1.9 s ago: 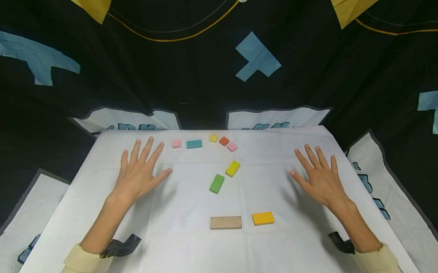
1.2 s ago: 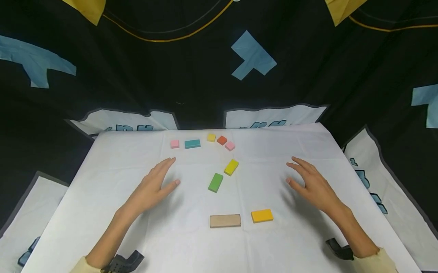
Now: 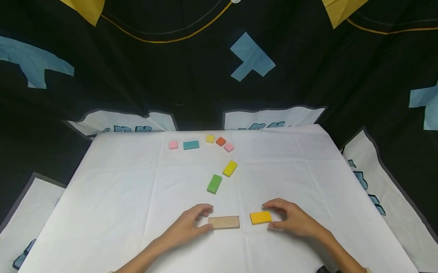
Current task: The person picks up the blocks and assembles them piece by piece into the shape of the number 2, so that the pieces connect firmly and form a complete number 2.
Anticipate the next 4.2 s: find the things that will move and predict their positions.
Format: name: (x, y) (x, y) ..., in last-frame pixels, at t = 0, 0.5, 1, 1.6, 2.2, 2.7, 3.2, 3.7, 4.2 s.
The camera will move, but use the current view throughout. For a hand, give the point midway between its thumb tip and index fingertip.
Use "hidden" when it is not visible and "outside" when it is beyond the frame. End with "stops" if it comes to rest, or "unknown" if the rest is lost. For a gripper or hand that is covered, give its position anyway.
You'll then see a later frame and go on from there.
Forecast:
long plain wooden block: (224, 222) (224, 222) (224, 222) (224, 222) (225, 221) (224, 218) (224, 211) (224, 207) (223, 205)
left hand: (209, 215) (214, 222) (214, 222) (213, 223) (214, 222) (213, 218) (212, 211) (212, 207) (212, 206)

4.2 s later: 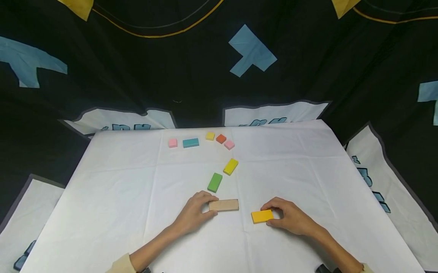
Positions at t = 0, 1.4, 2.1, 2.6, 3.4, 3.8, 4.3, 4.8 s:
orange-yellow rectangular block: (262, 216) (254, 204) (249, 203) stops
right hand: (258, 216) (250, 205) (245, 205) (243, 205) (236, 205) stops

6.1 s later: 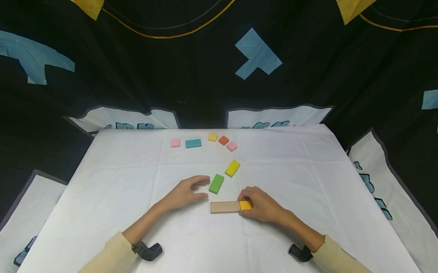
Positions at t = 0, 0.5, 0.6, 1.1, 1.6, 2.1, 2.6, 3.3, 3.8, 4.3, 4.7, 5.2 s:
green rectangular block: (216, 184) (216, 184) (216, 184) (217, 184) (217, 183) (216, 184) (216, 184) (218, 186) (222, 190) stops
left hand: (204, 186) (207, 183) (207, 182) (211, 183) (211, 183) (211, 182) (211, 183) (213, 185) (215, 188) (216, 190) unknown

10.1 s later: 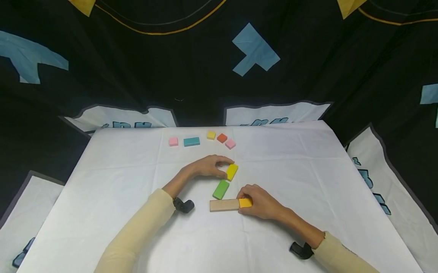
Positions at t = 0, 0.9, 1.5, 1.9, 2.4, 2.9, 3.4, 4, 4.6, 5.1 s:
left hand: (225, 170) (224, 171) (223, 172) (224, 172) (221, 171) (220, 182) (220, 186) stops
right hand: (233, 206) (233, 205) (233, 206) (233, 206) (233, 206) (233, 206) (233, 206) (233, 206) (231, 202) (234, 166)

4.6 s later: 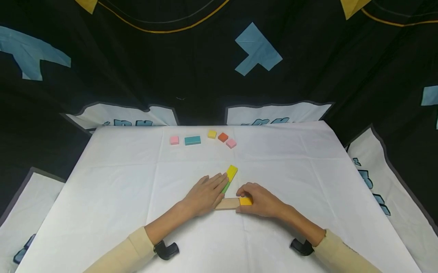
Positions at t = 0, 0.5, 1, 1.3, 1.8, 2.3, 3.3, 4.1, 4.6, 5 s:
small pink square block: (231, 143) (231, 143) (231, 143) (231, 143) (231, 143) (229, 144) (230, 146) (234, 151) (234, 156) (235, 159)
right hand: (232, 201) (235, 165) (232, 146) (231, 142) (227, 141) (224, 144) (225, 146) (229, 150) (228, 156) (230, 159)

